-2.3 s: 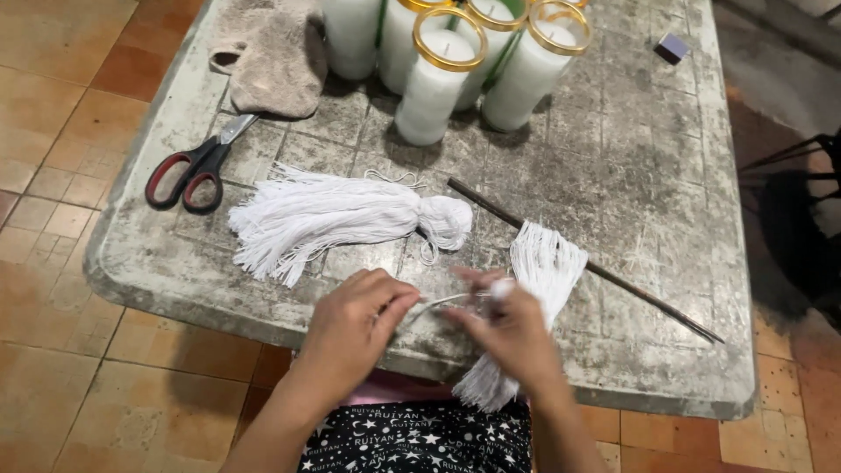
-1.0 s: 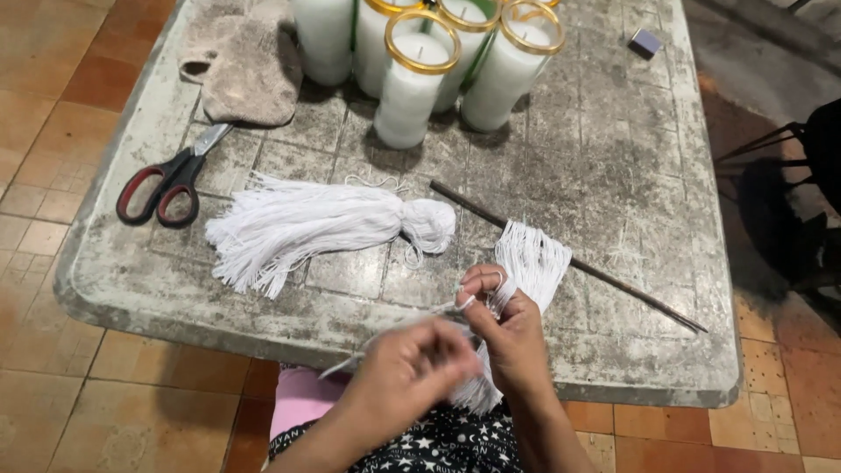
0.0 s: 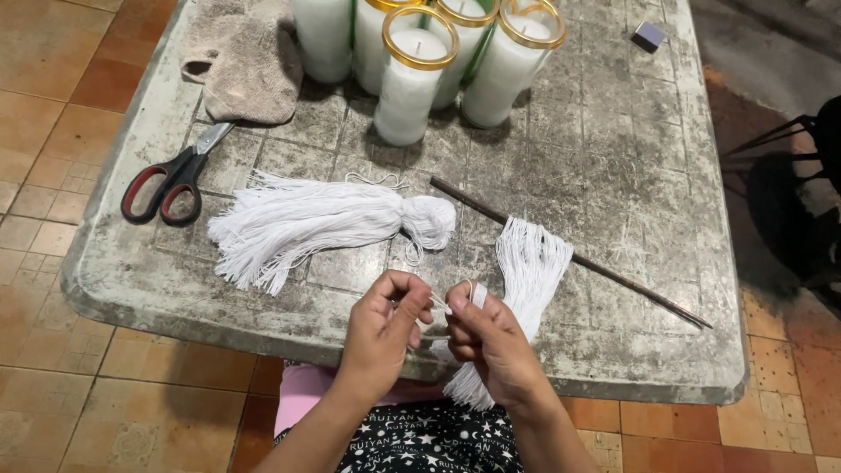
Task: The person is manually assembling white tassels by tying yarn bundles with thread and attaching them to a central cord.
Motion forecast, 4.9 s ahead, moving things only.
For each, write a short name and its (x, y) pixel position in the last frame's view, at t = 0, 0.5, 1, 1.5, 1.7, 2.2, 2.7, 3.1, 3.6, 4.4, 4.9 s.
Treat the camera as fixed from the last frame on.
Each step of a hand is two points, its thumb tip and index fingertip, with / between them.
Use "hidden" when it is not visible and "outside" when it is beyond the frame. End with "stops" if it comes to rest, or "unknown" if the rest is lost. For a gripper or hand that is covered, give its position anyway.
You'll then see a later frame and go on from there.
thin dark wooden stick: (572, 255) (572, 255) (572, 255) (572, 255) (572, 255) (572, 255) (572, 255) (572, 255) (572, 255) (549, 258) (494, 283)
fringe of looped white yarn: (526, 289) (526, 289) (526, 289) (526, 289) (526, 289) (526, 289) (526, 289) (526, 289) (526, 289) (596, 327) (530, 332)
thin bunch of white strings: (476, 300) (489, 303) (476, 289) (461, 302) (458, 302) (484, 318) (455, 346) (480, 334) (500, 313) (643, 353) (646, 342)
left hand: (425, 291)/(428, 299) (408, 285)/(414, 292) (429, 304)/(426, 314) (421, 289)/(435, 278) (459, 315)/(462, 313) (423, 369)/(415, 379) (423, 348)/(425, 384) (413, 364)/(401, 394) (453, 301)/(450, 304) (468, 249)/(463, 239) (411, 264)/(401, 257)
right hand: (456, 299)/(459, 314) (454, 310)/(460, 314) (432, 311)/(431, 299) (436, 313)/(427, 327) (505, 276)/(439, 269) (532, 257)/(540, 287) (471, 364)/(462, 364) (567, 271)/(557, 292) (542, 375)/(541, 370) (689, 334)/(669, 327) (671, 313)/(671, 316)

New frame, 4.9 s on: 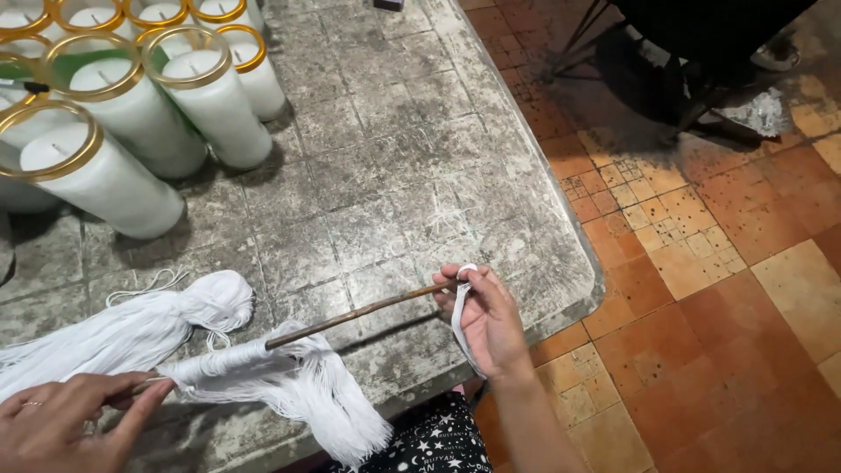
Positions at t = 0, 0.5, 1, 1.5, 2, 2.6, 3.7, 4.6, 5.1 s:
thin dark wooden stick: (273, 343) (372, 314) (420, 267) (401, 266) stops
fringe of looped white yarn: (305, 388) (309, 405) (333, 374) (296, 392) (280, 397) stops
thin bunch of white strings: (457, 315) (362, 351) hidden hidden hidden hidden hidden hidden hidden
single white string: hidden hidden hidden hidden hidden (176, 329) (226, 406) (208, 388) (210, 388)
left hand: (165, 376)/(151, 375) (293, 355)/(280, 338) (325, 308)/(327, 286) (254, 299)/(268, 273) (136, 336)/(142, 328) (180, 325)/(189, 309) (165, 376)/(158, 335) (174, 411)/(197, 391) (195, 403)/(238, 386)
right hand: (467, 275)/(468, 277) (371, 346)/(350, 340) (339, 376)/(350, 400) outside/(361, 452) (197, 323)/(213, 310) (197, 330)/(203, 330) (167, 363)/(178, 345) (173, 437)/(175, 393) (222, 385)/(225, 398)

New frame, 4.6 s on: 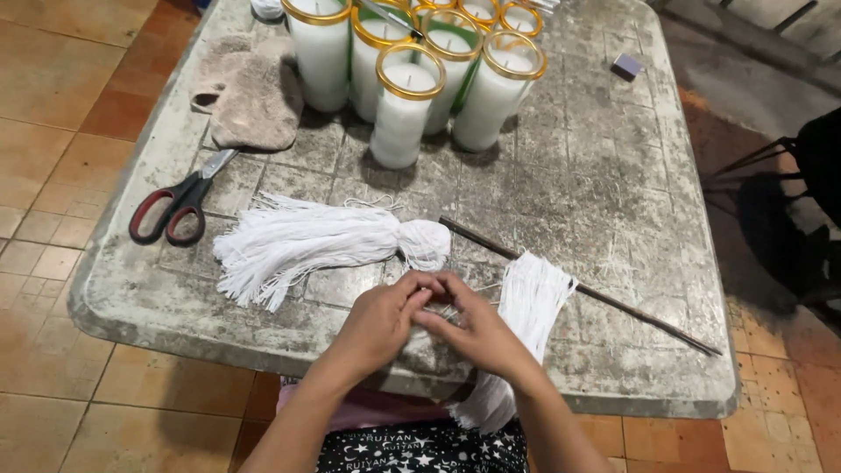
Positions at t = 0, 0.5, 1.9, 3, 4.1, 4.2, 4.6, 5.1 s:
single white string: (453, 300) (431, 301) (437, 291) (433, 290) (438, 315) (465, 297) stops
left hand: (431, 302)/(441, 297) (428, 305)/(452, 310) (431, 286)/(430, 288) (405, 291)/(393, 290) (457, 311)/(456, 313) (466, 326)/(465, 341) (457, 292)/(456, 297) (465, 310)/(460, 308)
right hand: (416, 321)/(418, 291) (437, 304)/(431, 314) (430, 303)/(428, 302) (473, 306)/(473, 287) (469, 307)/(470, 299) (475, 294)/(477, 288) (469, 306)/(471, 300) (473, 287)/(468, 300)

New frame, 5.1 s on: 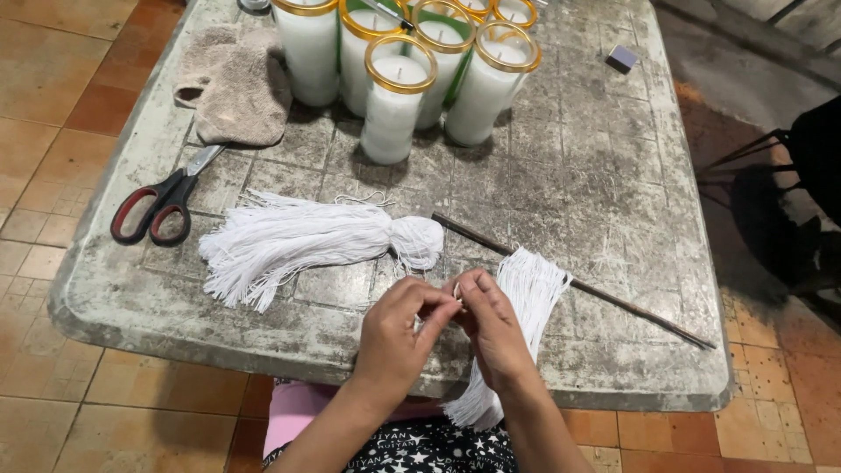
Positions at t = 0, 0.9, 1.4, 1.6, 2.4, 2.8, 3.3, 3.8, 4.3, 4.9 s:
single white string: (455, 296) (425, 296) (425, 301) (432, 298) (455, 323) hidden hidden hidden hidden hidden
single white string: hidden hidden hidden hidden hidden hidden (435, 310) (464, 292) (411, 297) (378, 317)
left hand: (453, 306)/(448, 304) (405, 280)/(409, 287) (418, 300)/(414, 299) (426, 299)/(426, 292) (426, 357)/(419, 382) (391, 266)/(393, 260) (398, 241)/(412, 239) (437, 301)/(460, 285) (320, 309)/(320, 300) (366, 327)/(366, 316)
right hand: (462, 283)/(457, 296) (444, 303)/(447, 306) (433, 294)/(433, 303) (426, 286)/(434, 309) (518, 244)/(495, 240) (421, 275)/(435, 270) (470, 356)/(470, 359) (487, 276)/(501, 265) (490, 283)/(497, 275) (375, 306)/(380, 304)

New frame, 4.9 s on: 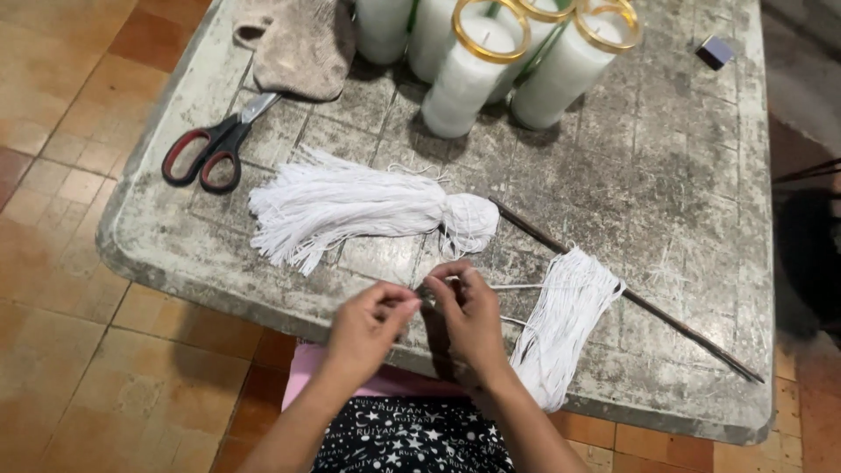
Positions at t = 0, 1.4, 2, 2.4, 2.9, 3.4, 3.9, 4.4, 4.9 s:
single white string: (423, 297) (461, 300) (471, 291) (472, 275) (465, 286) (493, 266) (485, 269) (509, 278) (483, 260)
left hand: (409, 306)/(408, 294) (464, 305)/(455, 248) (465, 299)/(475, 298) (466, 284)/(473, 283) (473, 296)/(471, 298) (439, 294)/(441, 297) (376, 267)/(377, 273) (509, 317)/(506, 285) (439, 270)/(438, 272)
right hand: (422, 287)/(427, 284) (458, 298)/(455, 298) (480, 271)/(473, 273) (479, 268)/(474, 276) (480, 265)/(468, 273) (563, 239)/(547, 232) (595, 260)/(593, 263) (526, 273)/(520, 269) (511, 280)/(525, 263)

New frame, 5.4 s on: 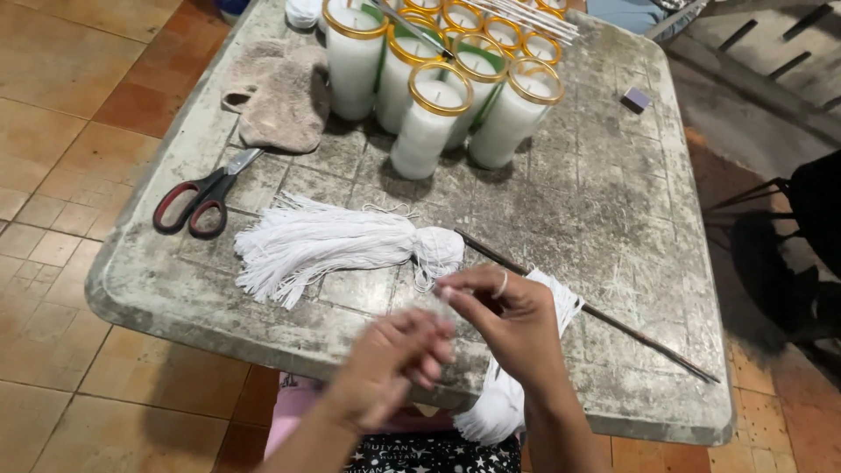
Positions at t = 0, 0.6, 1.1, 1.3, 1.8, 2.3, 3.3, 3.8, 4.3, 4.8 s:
single white string: (443, 300) (437, 311) (460, 303) (459, 299) (447, 313) (444, 313) (434, 298) (436, 314) (436, 313) (439, 333)
left hand: (433, 326)/(450, 334) (456, 321)/(454, 310) (447, 303)/(448, 302) (444, 307)/(457, 302) (434, 306)/(439, 319) (429, 297)/(435, 306) (416, 277)/(420, 283) (432, 315)/(435, 319) (421, 312)/(422, 320) (435, 315)/(440, 328)
right hand: (446, 298)/(444, 286) (468, 312)/(470, 306) (460, 315)/(462, 311) (460, 310)/(461, 308) (460, 306)/(459, 319) (455, 322)/(458, 325) (429, 316)/(421, 312) (442, 307)/(421, 295) (454, 307)/(444, 298) (448, 317)/(442, 293)

